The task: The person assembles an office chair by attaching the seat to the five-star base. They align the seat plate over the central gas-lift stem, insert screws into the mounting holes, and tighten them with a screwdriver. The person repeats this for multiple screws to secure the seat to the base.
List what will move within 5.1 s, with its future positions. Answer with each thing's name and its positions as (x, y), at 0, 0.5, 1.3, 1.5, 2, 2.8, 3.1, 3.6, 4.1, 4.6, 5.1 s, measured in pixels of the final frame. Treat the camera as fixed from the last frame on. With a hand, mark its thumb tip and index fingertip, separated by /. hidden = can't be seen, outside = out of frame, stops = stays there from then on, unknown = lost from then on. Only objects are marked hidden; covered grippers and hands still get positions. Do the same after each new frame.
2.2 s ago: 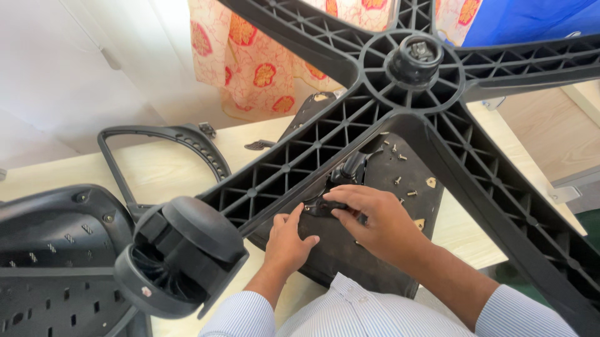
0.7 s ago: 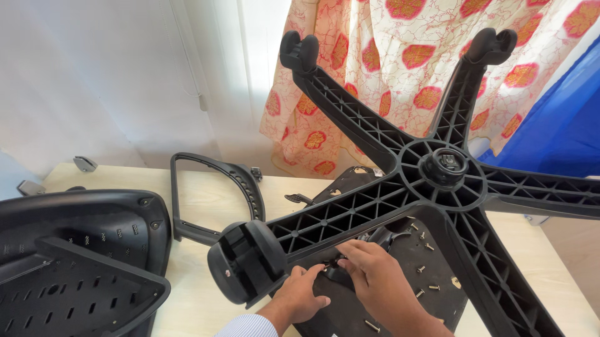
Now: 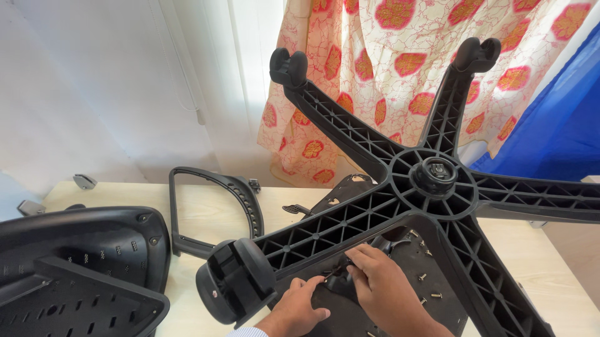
right hand: (348, 269)/(346, 255) (353, 272)/(345, 257) (344, 269)/(338, 256) (337, 271)/(336, 250) (340, 273)/(336, 256) (346, 273)/(339, 255) (338, 279)/(331, 257) (345, 275)/(343, 255) (344, 273)/(338, 255) stops

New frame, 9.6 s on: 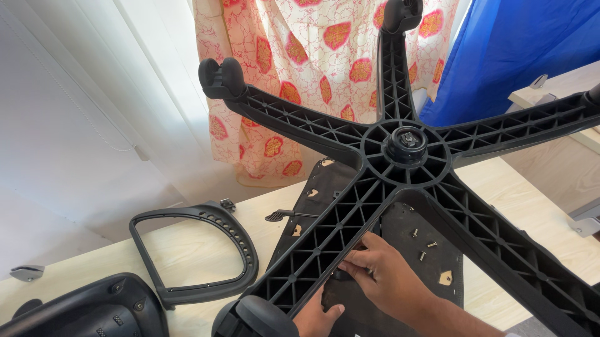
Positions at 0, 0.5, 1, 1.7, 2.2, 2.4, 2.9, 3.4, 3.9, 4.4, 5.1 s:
right hand: (341, 266)/(332, 258) (341, 270)/(333, 260) (341, 270)/(335, 262) (346, 265)/(336, 256) (346, 266)/(339, 259) (348, 262)/(341, 256) (350, 261)/(340, 253) (350, 259)/(339, 247) (350, 263)/(343, 255) (347, 265)/(341, 255) (347, 264)/(338, 255)

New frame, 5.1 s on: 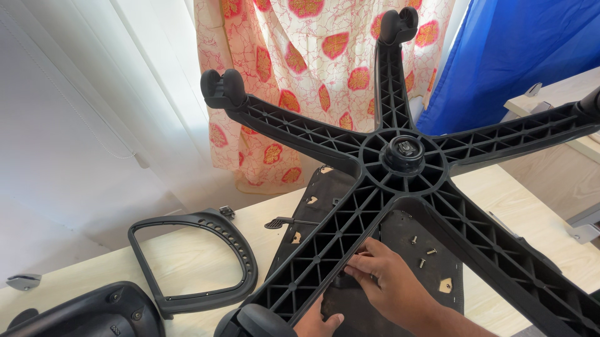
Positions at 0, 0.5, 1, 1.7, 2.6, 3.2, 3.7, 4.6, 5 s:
left hand: (340, 320)/(319, 286) (341, 317)/(321, 286) (341, 318)/(322, 283) (342, 317)/(323, 279) (341, 317)/(322, 278) (340, 319)/(324, 283) (341, 309)/(323, 276) stops

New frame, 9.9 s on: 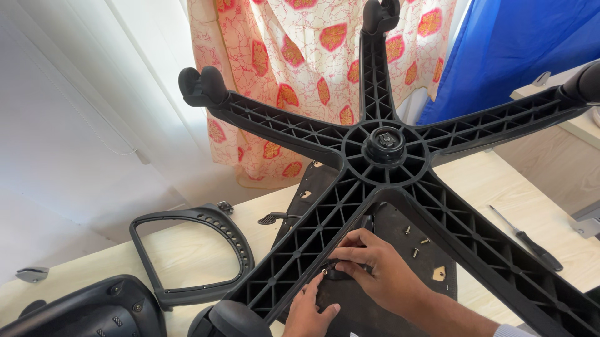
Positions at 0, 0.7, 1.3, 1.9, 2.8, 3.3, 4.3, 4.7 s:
right hand: (340, 266)/(331, 258) (344, 260)/(333, 244) (340, 265)/(332, 244) (337, 269)/(325, 252) (333, 266)/(325, 250) (336, 269)/(326, 253) (340, 266)/(331, 252) (340, 265)/(333, 250)

